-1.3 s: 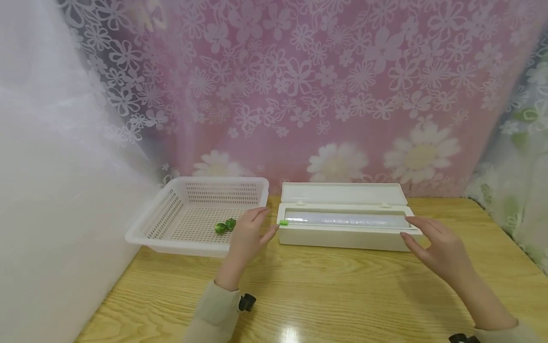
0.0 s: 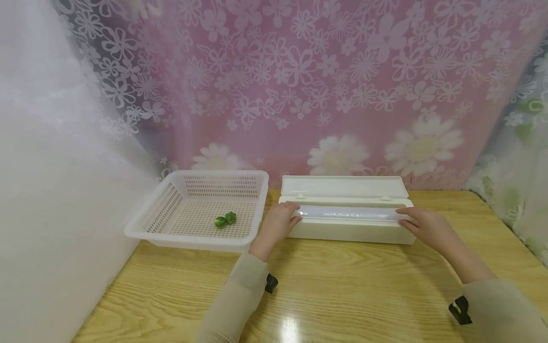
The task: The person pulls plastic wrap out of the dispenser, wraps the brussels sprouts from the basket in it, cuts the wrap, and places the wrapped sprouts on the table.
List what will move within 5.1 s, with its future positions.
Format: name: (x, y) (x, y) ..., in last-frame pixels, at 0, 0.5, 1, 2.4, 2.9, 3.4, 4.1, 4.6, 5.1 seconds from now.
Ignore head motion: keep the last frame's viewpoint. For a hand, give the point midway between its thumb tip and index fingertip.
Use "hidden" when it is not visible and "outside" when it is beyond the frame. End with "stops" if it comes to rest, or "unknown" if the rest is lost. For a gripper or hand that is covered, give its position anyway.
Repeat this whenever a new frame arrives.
left hand: (307, 213) (308, 218) (306, 215) (307, 209) (305, 208) (303, 206) (303, 199) (302, 194) (302, 191)
right hand: (402, 218) (401, 222) (401, 219) (399, 217) (400, 211) (402, 210) (407, 205) (413, 200) (420, 196)

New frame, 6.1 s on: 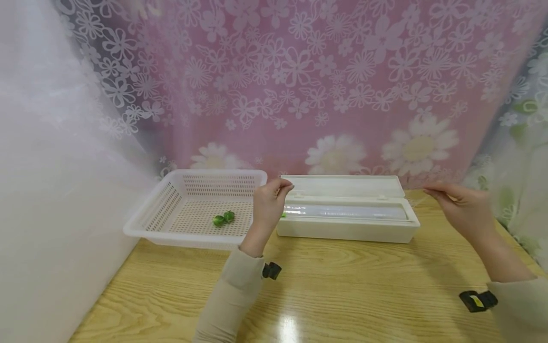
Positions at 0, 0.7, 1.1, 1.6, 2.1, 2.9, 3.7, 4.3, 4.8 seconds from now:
clear plastic wrap sheet: (353, 198) (356, 196) (357, 196) (359, 202) (359, 216) (360, 227) (355, 240) (351, 248) (351, 252)
left hand: (298, 185) (298, 184) (299, 185) (303, 198) (314, 233) (318, 260) (302, 269) (298, 280) (297, 286)
right hand: (429, 188) (444, 185) (450, 184) (452, 199) (452, 214) (451, 220) (441, 256) (433, 289) (427, 300)

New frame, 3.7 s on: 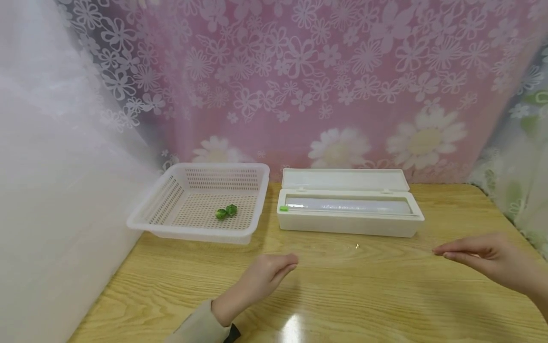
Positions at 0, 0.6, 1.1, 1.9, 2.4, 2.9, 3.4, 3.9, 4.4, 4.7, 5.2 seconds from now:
clear plastic wrap sheet: (358, 235) (354, 244) (354, 248) (353, 250) (352, 252) (351, 252) (349, 253) stops
left hand: (304, 264) (301, 275) (299, 280) (295, 286) (295, 287) (297, 289) (296, 289) (296, 281) (289, 246) (272, 223) (249, 202)
right hand: (447, 253) (437, 285) (431, 296) (420, 302) (419, 299) (421, 283) (409, 280) (411, 282) stops

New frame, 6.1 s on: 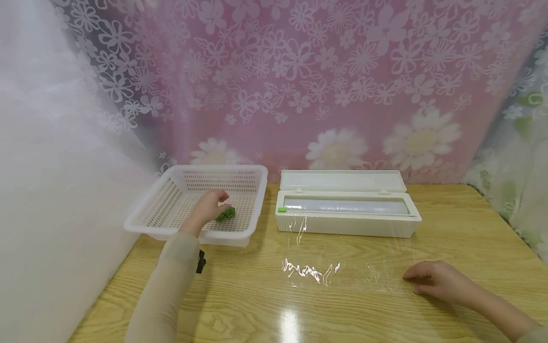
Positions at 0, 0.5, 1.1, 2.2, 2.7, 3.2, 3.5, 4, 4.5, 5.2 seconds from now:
green brussels sprout: (220, 217) (220, 217) (220, 215) (217, 211) (222, 193) (251, 189) (278, 197) (314, 216) (334, 239) (345, 264)
left hand: (236, 201) (230, 207) (229, 215) (227, 210) (232, 192) (260, 189) (287, 197) (323, 217) (344, 242) (353, 268)

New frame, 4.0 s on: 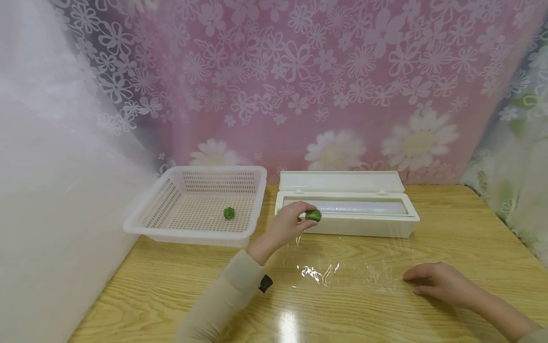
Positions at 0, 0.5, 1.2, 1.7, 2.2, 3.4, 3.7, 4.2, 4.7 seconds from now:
green brussels sprout: (313, 216) (334, 239) (344, 263) (344, 267) stops
left hand: (323, 217) (343, 242) (352, 267) (350, 271) (350, 268) (347, 266) (347, 266) (350, 274) (346, 268)

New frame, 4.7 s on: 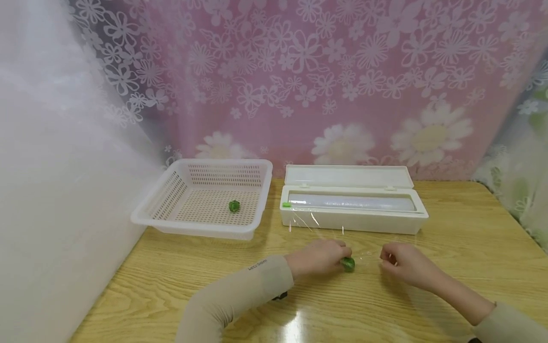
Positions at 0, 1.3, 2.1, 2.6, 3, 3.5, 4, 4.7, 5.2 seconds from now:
clear plastic wrap sheet: (356, 245) (353, 239) (348, 241) (344, 242) (347, 241) (351, 240) (356, 243) stops
green brussels sprout: (348, 264) (347, 255) stops
left hand: (351, 265) (351, 252) (320, 246) (306, 237) (340, 242) (353, 253) stops
right hand: (387, 262) (355, 258) (356, 253) (355, 251) (355, 251) (356, 250) (380, 259) (409, 260) (415, 255)

